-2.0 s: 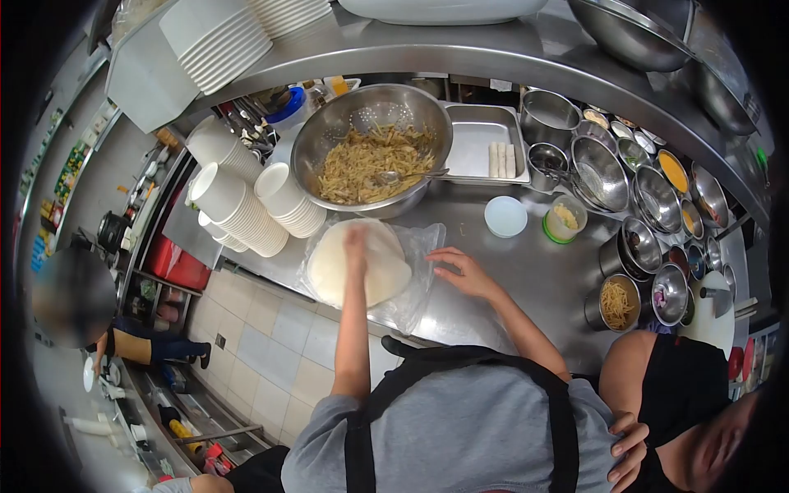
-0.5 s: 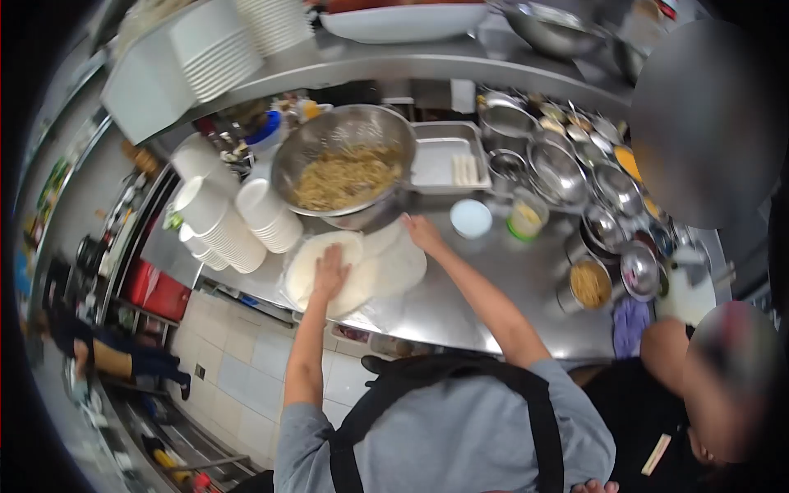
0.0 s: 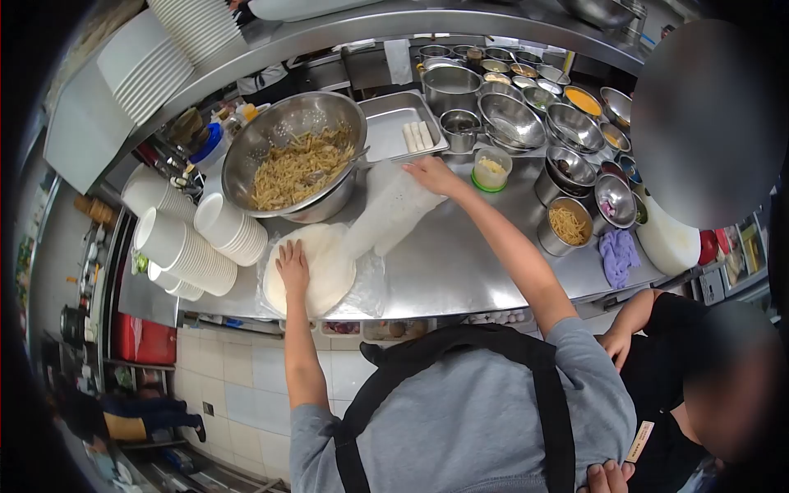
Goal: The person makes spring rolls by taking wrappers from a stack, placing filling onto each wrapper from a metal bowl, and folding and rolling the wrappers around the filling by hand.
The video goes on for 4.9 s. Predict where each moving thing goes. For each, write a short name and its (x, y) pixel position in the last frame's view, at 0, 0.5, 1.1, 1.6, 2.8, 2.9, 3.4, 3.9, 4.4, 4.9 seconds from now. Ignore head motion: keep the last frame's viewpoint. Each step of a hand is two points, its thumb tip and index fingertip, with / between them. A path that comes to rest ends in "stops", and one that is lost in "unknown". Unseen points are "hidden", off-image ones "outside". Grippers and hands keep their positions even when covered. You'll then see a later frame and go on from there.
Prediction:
thin round spring roll wrapper: (394, 206) (447, 203) (445, 252) stops
metal spoon: (335, 170) (335, 170) (335, 170) (335, 170) (330, 135) (332, 138) (341, 149) (335, 149) (443, 231) (466, 241)
portion of shredded vegetable filling: hidden hidden hidden hidden hidden hidden hidden hidden (419, 237) (435, 252)
left hand: (303, 253)/(299, 240) (360, 230)/(343, 200) (415, 233)/(413, 216) (407, 235)/(413, 217) (319, 194)/(272, 171) (318, 194)/(273, 171) (319, 193)/(272, 170) (295, 194)/(273, 173) (380, 234)/(380, 224) (419, 258)/(421, 248)
right hand: (401, 165)/(416, 179) (415, 190)/(403, 186) (465, 221)/(459, 208) (475, 219)/(475, 202) (340, 129)/(338, 131) (349, 140)/(346, 143) (350, 138)/(348, 138) (345, 139)/(345, 137) (464, 221)/(461, 223) (491, 243)/(490, 244)

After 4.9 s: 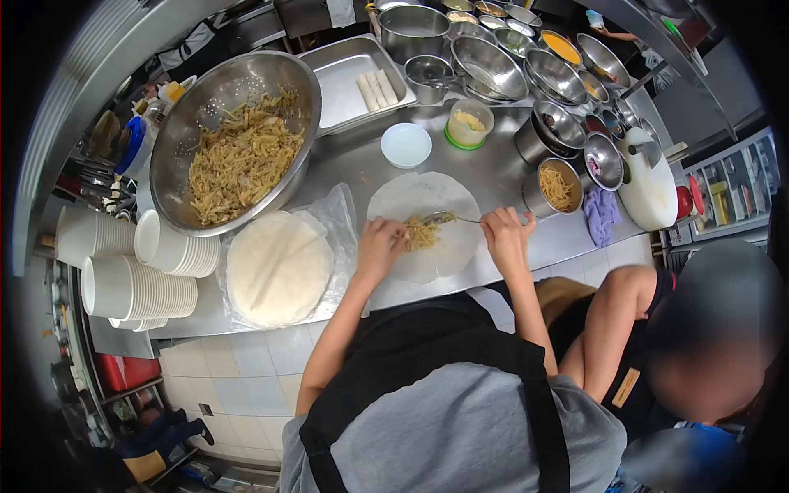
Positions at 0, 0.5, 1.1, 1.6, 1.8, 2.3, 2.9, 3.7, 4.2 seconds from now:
metal spoon: (454, 218) (293, 127) (292, 136) stops
left hand: (401, 241)/(402, 230) (381, 235)/(386, 226) (394, 238)/(396, 227) (409, 251)/(402, 220) (409, 251)/(404, 228) (405, 249)/(403, 239) (408, 254)/(405, 236) (399, 241)/(398, 238) (421, 253)/(418, 234)
right hand: (486, 223)/(485, 224) (334, 117)/(322, 114) (410, 241)/(410, 237) (422, 251)/(414, 220) (416, 249)/(407, 225) (422, 245)/(421, 232) (429, 247)/(420, 229) (435, 246)/(432, 234) (439, 247)/(427, 223)

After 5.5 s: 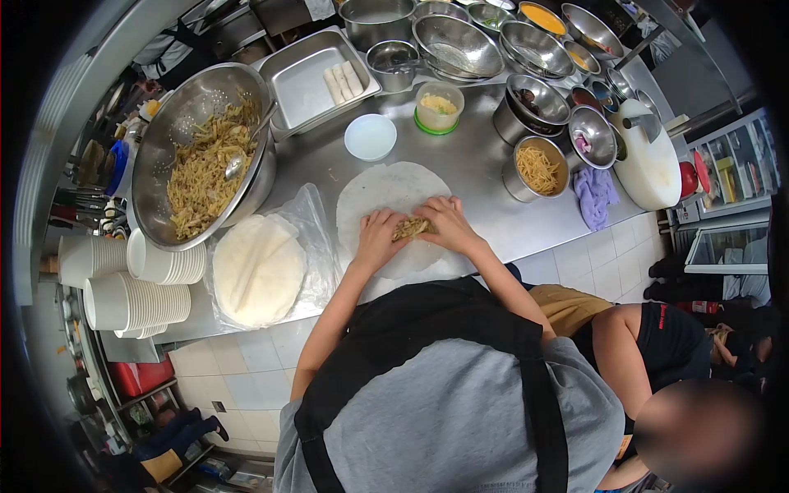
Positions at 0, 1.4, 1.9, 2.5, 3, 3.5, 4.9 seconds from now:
thin round spring roll wrapper: (397, 218) (397, 218) (397, 218) (397, 218) (394, 222) (396, 219) (392, 199)
left hand: (406, 242)/(406, 218) (392, 246)/(388, 227) (389, 250)/(385, 230) (395, 252)/(393, 242) (402, 263)/(401, 257) (399, 264)/(398, 257) (382, 204)/(381, 200)
right hand: (422, 241)/(415, 212) (416, 240)/(415, 221) (408, 242)/(405, 224) (418, 238)/(410, 217) (418, 227)/(416, 222) (424, 239)/(423, 230) (408, 225)/(400, 215)

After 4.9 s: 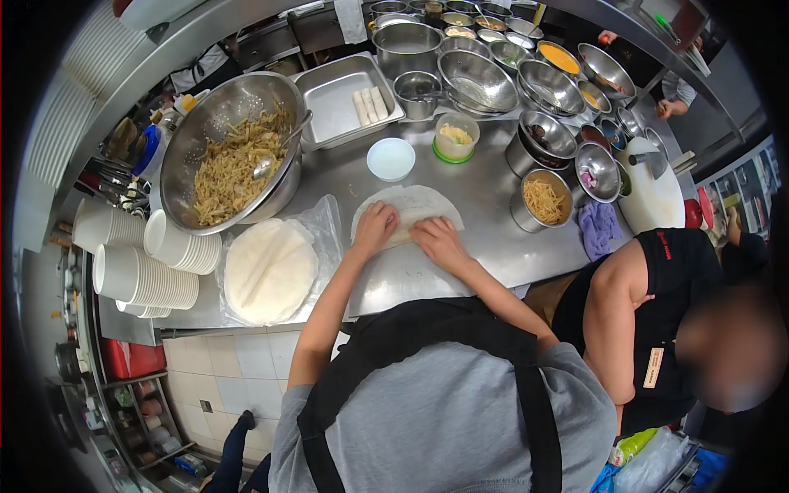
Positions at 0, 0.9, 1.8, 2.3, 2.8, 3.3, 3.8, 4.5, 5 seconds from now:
left hand: (396, 221)/(395, 218) (406, 249)/(406, 233) (409, 249)/(415, 233) (412, 249)/(411, 234) (412, 250)/(411, 238) (403, 253)/(401, 238) (399, 253)/(402, 241) (396, 240)/(395, 233) (407, 240)/(421, 224)
right hand: (418, 243)/(412, 232) (419, 246)/(415, 231) (421, 220)/(416, 215) (425, 245)/(420, 234) (431, 244)/(428, 234) (419, 248)/(412, 236) (428, 246)/(422, 238) (428, 231)/(426, 226) (436, 229)/(434, 223)

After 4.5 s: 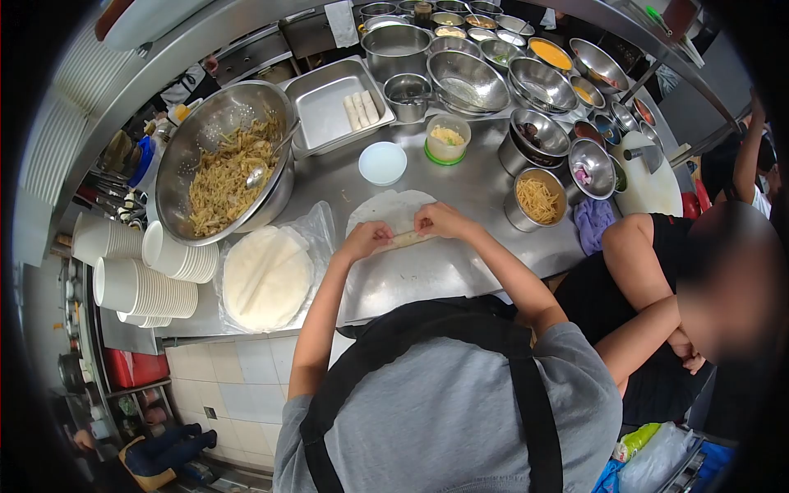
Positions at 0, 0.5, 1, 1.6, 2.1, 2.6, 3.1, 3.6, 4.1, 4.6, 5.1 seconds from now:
left hand: (390, 244)/(389, 237) (401, 244)/(414, 228) (409, 243)/(425, 231) (407, 245)/(409, 232) (365, 252)/(372, 240) (372, 253)/(370, 235) (381, 250)/(379, 238) (376, 236)/(375, 227) (378, 240)/(389, 228) (377, 238)/(381, 226) (374, 227)/(373, 220)
right hand: (421, 234)/(420, 229) (430, 232)/(427, 226) (441, 229)/(431, 224) (426, 244)/(417, 230) (428, 245)/(416, 231) (425, 246)/(415, 232) (423, 238)/(416, 230) (417, 219)/(412, 213) (421, 231)/(417, 223) (425, 227)/(418, 218) (423, 214)/(418, 207)

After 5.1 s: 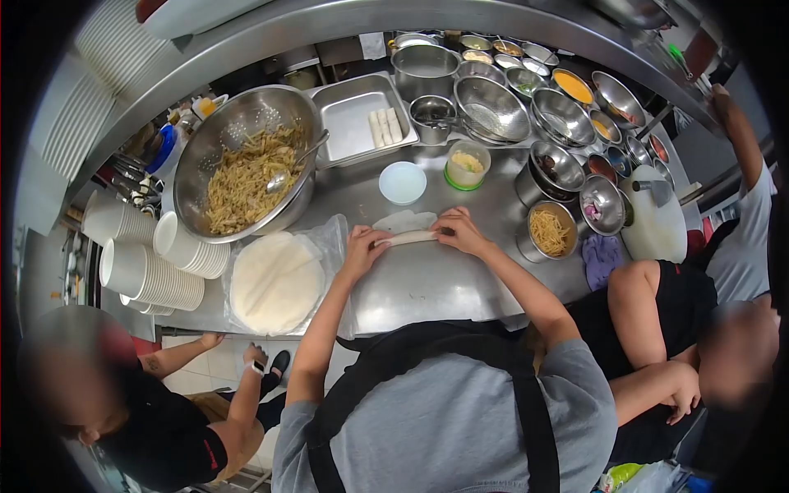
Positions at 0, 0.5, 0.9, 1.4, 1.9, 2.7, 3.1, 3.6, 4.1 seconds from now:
thin round spring roll wrapper: (408, 230) (410, 228) (407, 237) (405, 243) stops
left hand: (388, 245)/(388, 238) (392, 235)/(397, 221) (405, 249)/(409, 231) (408, 265)/(411, 241) stops
right hand: (438, 237)/(434, 230) (433, 230)/(429, 224) (426, 253)/(426, 241) (413, 205)/(407, 199) (409, 239)/(392, 234) (404, 236)/(385, 231) (417, 212)/(406, 202) (417, 241)/(413, 235) (432, 251)/(422, 240)

